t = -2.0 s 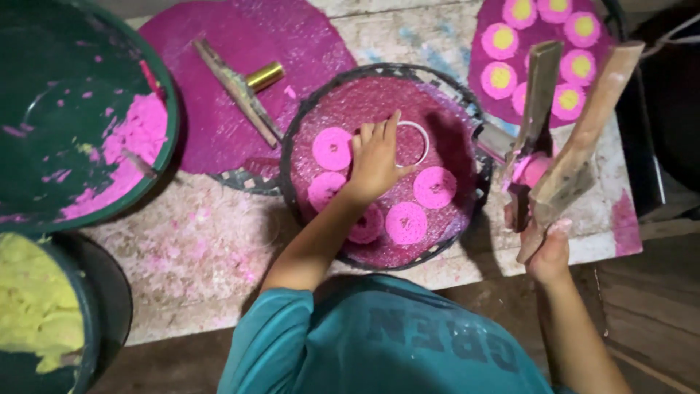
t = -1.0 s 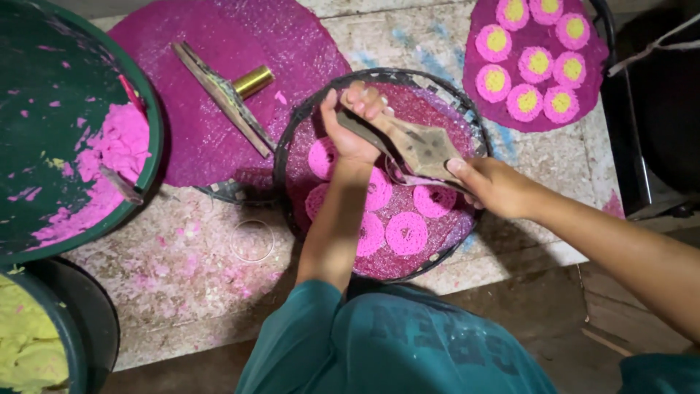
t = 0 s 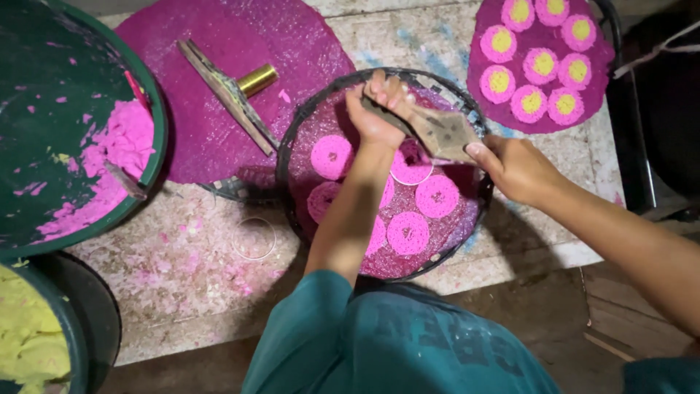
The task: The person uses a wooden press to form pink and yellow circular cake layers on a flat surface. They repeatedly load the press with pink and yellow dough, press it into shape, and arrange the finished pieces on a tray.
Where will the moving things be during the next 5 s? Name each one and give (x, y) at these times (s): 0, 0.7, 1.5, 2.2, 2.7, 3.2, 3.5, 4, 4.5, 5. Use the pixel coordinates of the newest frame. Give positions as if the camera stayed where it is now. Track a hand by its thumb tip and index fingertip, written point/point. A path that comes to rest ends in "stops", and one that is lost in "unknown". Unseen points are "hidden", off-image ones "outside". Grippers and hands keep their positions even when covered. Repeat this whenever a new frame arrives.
wooden press with silver barrel: (440, 135) (551, 165) outside outside outside outside outside outside outside outside
white ring mold: (411, 163) (417, 154) (348, 100) stops
wooden-handled knife with pink smears: (126, 182) (126, 182) (126, 182) hidden hidden (58, 196) outside outside outside outside
left hand: (363, 84)/(372, 94) (420, 180)/(412, 112) outside/(352, 373) outside/(22, 326) outside outside outside outside outside outside
right hand: (471, 148)/(482, 157) (559, 206)/(523, 191) outside/(388, 345) outside (118, 162)/(125, 157) (67, 210)/(49, 199) outside outside outside outside

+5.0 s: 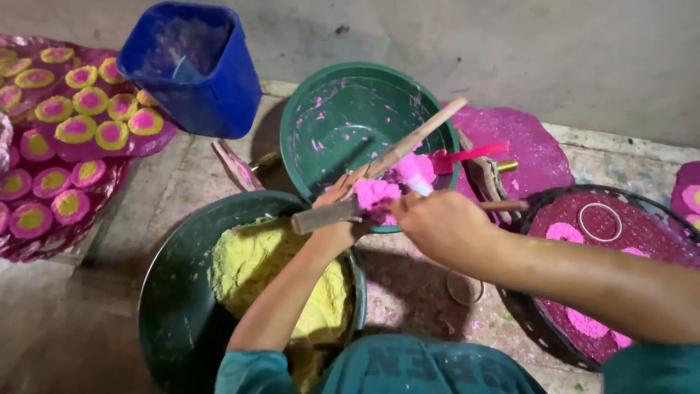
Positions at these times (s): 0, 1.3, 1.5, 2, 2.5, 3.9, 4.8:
wooden press with silver barrel: (374, 188) (350, 166) (361, 166) (323, 148) (337, 144) (542, 384) outside
round black tray with magenta liner: (612, 276) (612, 276) (612, 276) (612, 276) (612, 276) (612, 276) (582, 283)
wooden-handled knife with pink smears: (481, 206) (574, 177) (534, 175) (447, 163) (422, 172) (449, 211) (449, 211)
left hand: (365, 192)/(368, 161) (356, 183)/(347, 146) (360, 174)/(358, 140) (343, 158)/(340, 145) (351, 153)/(344, 134) (527, 372)/(518, 344) (519, 217)/(520, 205)
right hand: (418, 213)/(409, 199) (485, 192)/(477, 175) (462, 184)/(453, 173) (444, 179)/(433, 152) (420, 190)/(411, 169) outside outside

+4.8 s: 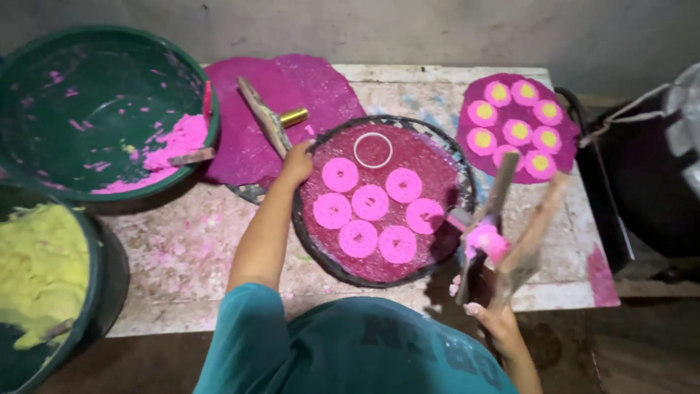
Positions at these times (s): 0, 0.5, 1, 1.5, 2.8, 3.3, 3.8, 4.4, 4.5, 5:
wooden press with silver barrel: (494, 243) (465, 219) (442, 215) (345, 226) (333, 174) (331, 184) (386, 159) (470, 209) (479, 212) (465, 203)
white ring mold: (373, 150) (373, 150) (324, 204) (324, 211) (324, 211) (324, 211) (324, 211) (324, 216) (323, 212) (320, 209)
left hand: (312, 153)/(313, 140) (318, 254)/(287, 228) (312, 224)/(310, 212) (251, 164)/(286, 140) (254, 131)/(269, 128) (264, 138)/(270, 135) (330, 184)/(329, 170) (340, 201)/(340, 203) (328, 192)/(331, 194) (302, 211)/(307, 189)
right hand: (469, 310)/(472, 269) (445, 289)/(456, 245) (423, 281)/(428, 240) (402, 240)/(377, 267) (364, 186)/(374, 204) (366, 195)/(374, 222) (413, 182)/(399, 185) (489, 252)/(461, 225) (495, 254)/(468, 233) (482, 246)/(453, 239)

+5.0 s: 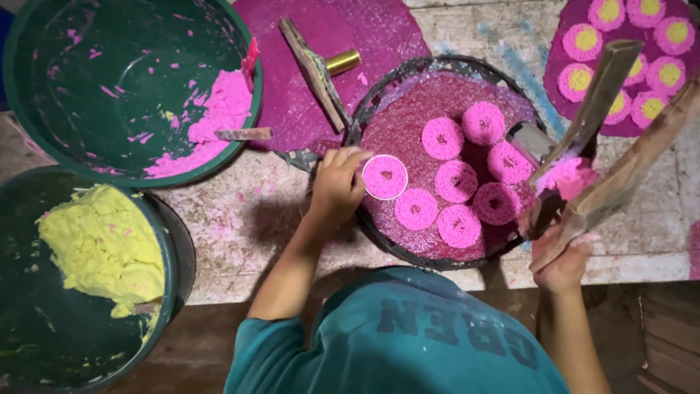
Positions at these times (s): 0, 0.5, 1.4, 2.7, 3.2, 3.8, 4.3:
wooden press with silver barrel: (574, 181) (569, 177) (443, 145) (400, 115) (411, 95) (499, 99) (552, 107)
white ring mold: (384, 177) (389, 166) hidden (392, 132) (392, 132) (398, 127) (382, 125)
left hand: (364, 180)/(369, 154) (390, 194)/(374, 130) (338, 72)/(390, 57) (323, 70)/(337, 74) (338, 55)/(378, 61) (404, 152)/(380, 96) (392, 160)/(356, 96)
right hand: (596, 239)/(549, 221) (587, 238)/(543, 210) (483, 156)/(466, 187) (435, 125)/(446, 147) (442, 112)/(449, 117) (517, 138)/(488, 147) (544, 150)/(518, 136)

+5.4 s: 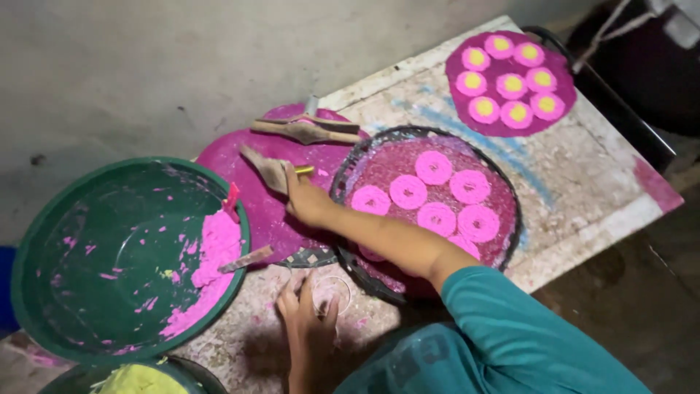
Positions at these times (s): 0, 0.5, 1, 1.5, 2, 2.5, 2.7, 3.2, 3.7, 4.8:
wooden press with brass barrel: (273, 173) (384, 299) outside (531, 352) (559, 311) (418, 345) outside outside outside outside
white ring mold: (319, 306) (318, 318) (316, 330) stops
left hand: (336, 302)/(312, 273) (406, 292)/(397, 272) outside/(474, 388) (427, 328)/(439, 312) (504, 316)/(507, 291) (430, 321)/(405, 294) (369, 348)/(347, 331) outside outside outside
right hand: (291, 198)/(291, 164) (443, 307)/(422, 273) outside (684, 362)/(663, 336) (641, 316)/(631, 255) (491, 300)/(493, 287) (394, 329)/(394, 329) outside outside outside

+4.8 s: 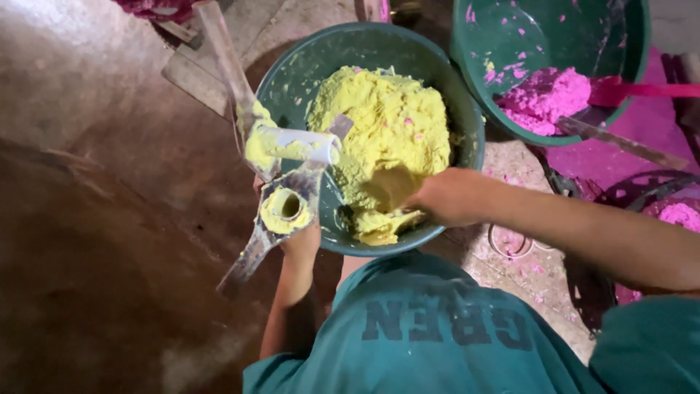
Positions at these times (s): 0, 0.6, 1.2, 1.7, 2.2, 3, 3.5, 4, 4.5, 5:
wooden press with brass barrel: (282, 188) (470, 165) (552, 178) (586, 121) (574, 120) (599, 219) (586, 283) (582, 329) outside outside
wooden-handled spatula with yellow smears: (407, 210) (527, 193) (692, 291) (611, 211) (580, 209) hidden hidden hidden (410, 233) (410, 233)
left hand: (316, 186)/(287, 168) (464, 203)/(484, 161) (546, 205)/(572, 164) (574, 139)/(606, 74) (574, 124)/(589, 70) (518, 248)/(532, 241) (532, 283)/(555, 258) (535, 351)/(571, 325) outside outside
right hand: (433, 210)/(405, 212) (548, 216)/(526, 193) (638, 271)/(642, 256) (596, 242)/(623, 202) (580, 238)/(594, 207) outside outside outside outside outside

